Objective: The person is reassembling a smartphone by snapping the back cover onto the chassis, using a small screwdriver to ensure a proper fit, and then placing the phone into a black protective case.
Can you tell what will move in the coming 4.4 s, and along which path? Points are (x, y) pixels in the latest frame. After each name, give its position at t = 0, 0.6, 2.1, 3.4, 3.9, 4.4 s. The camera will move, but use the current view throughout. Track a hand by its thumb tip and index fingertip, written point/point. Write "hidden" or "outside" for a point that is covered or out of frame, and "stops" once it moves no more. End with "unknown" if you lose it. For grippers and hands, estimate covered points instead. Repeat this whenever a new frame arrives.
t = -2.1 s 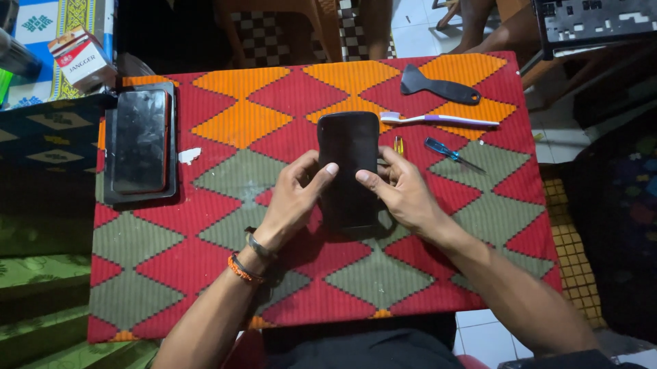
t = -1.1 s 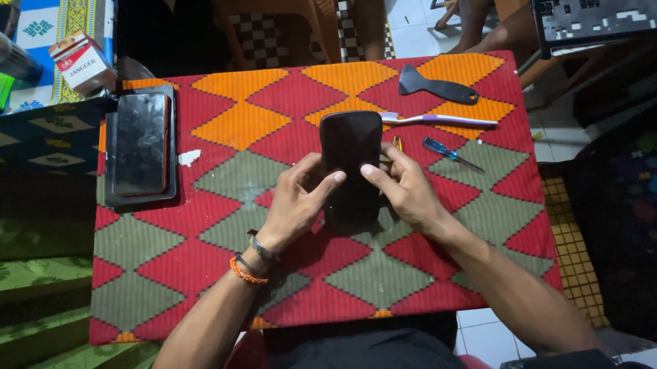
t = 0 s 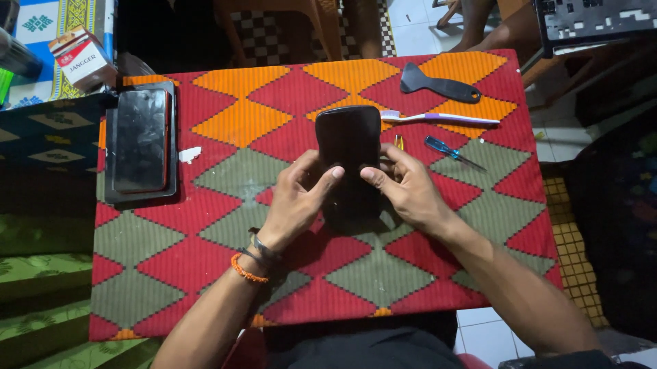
phone in black case: (350, 162) (361, 147) (360, 154) (378, 142) (361, 160) (233, 165)
orange-backed smartphone: (142, 140) (142, 140) (142, 140) (297, 180) (310, 198) (310, 198)
left hand: (343, 166)/(340, 165) (344, 175)/(343, 159) (310, 151)/(300, 121) (319, 216)/(274, 182) (366, 234)/(299, 182) (266, 194)/(229, 186)
right hand: (363, 172)/(358, 151) (374, 158)/(369, 138) (379, 161)/(372, 140) (393, 151)/(386, 134) (380, 168)/(370, 155) (361, 197)/(346, 180)

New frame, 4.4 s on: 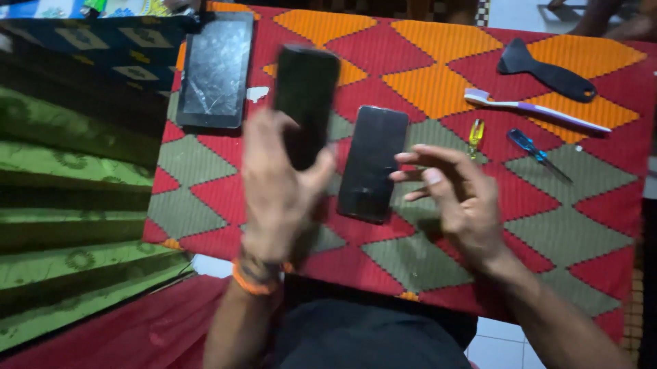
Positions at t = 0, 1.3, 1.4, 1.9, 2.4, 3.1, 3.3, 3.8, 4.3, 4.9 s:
phone in black case: (303, 108) (209, 82) stops
orange-backed smartphone: (373, 164) (384, 163) (387, 164) (388, 169) (393, 164) (389, 168) (386, 168) (397, 147) (383, 156) (376, 164)
left hand: (327, 146)/(294, 128) (379, 175)/(374, 143) (381, 179)/(378, 146) (378, 162)/(386, 113) (365, 152)/(385, 115) (365, 164)/(383, 118) (366, 164)/(381, 112) (378, 143)/(385, 79) (373, 117)/(365, 100) (368, 104)/(373, 106)
right hand: (429, 172)/(416, 151) (418, 163)/(412, 148) (424, 159)/(420, 143) (493, 118)/(481, 113) (519, 110)/(515, 109) (415, 161)/(423, 148) (409, 165)/(418, 152) (415, 157)/(432, 124) (401, 164)/(414, 129) (394, 171)/(405, 138)

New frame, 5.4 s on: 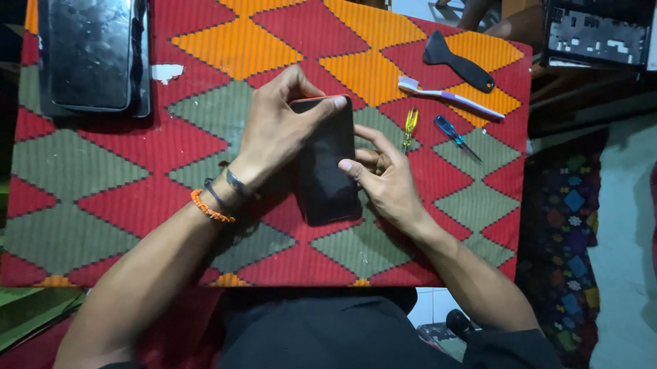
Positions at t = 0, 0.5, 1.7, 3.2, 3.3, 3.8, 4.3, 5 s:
orange-backed smartphone: (327, 160) (338, 148) (356, 127) (359, 126) (359, 125) (357, 125) (361, 127) (344, 107)
left hand: (342, 99)/(316, 105) (341, 109)/(344, 73) (335, 117)/(354, 96) (331, 115)/(337, 99) (333, 118)/(338, 97) (332, 119)/(340, 94) (368, 162)/(359, 89) (347, 133)/(347, 104)
right hand: (342, 164)/(346, 128) (354, 153)/(363, 120) (375, 134)/(383, 104) (381, 133)/(383, 105) (383, 133)/(384, 105) (390, 130)/(385, 104) (375, 144)/(381, 104) (348, 168)/(351, 124)

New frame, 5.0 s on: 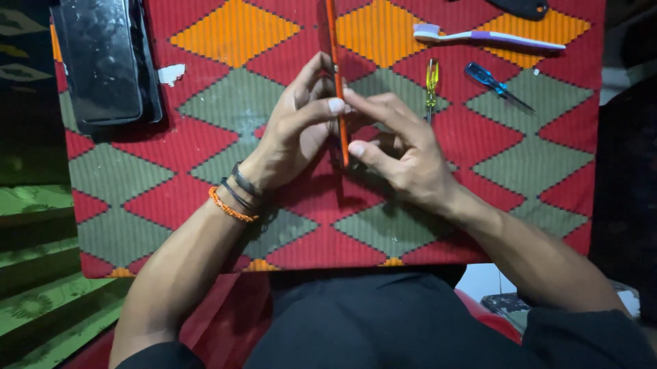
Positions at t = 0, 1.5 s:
orange-backed smartphone: (337, 77) (322, 72)
left hand: (342, 106)/(341, 72) (285, 58)/(350, 42)
right hand: (353, 145)/(348, 94) (332, 164)/(335, 125)

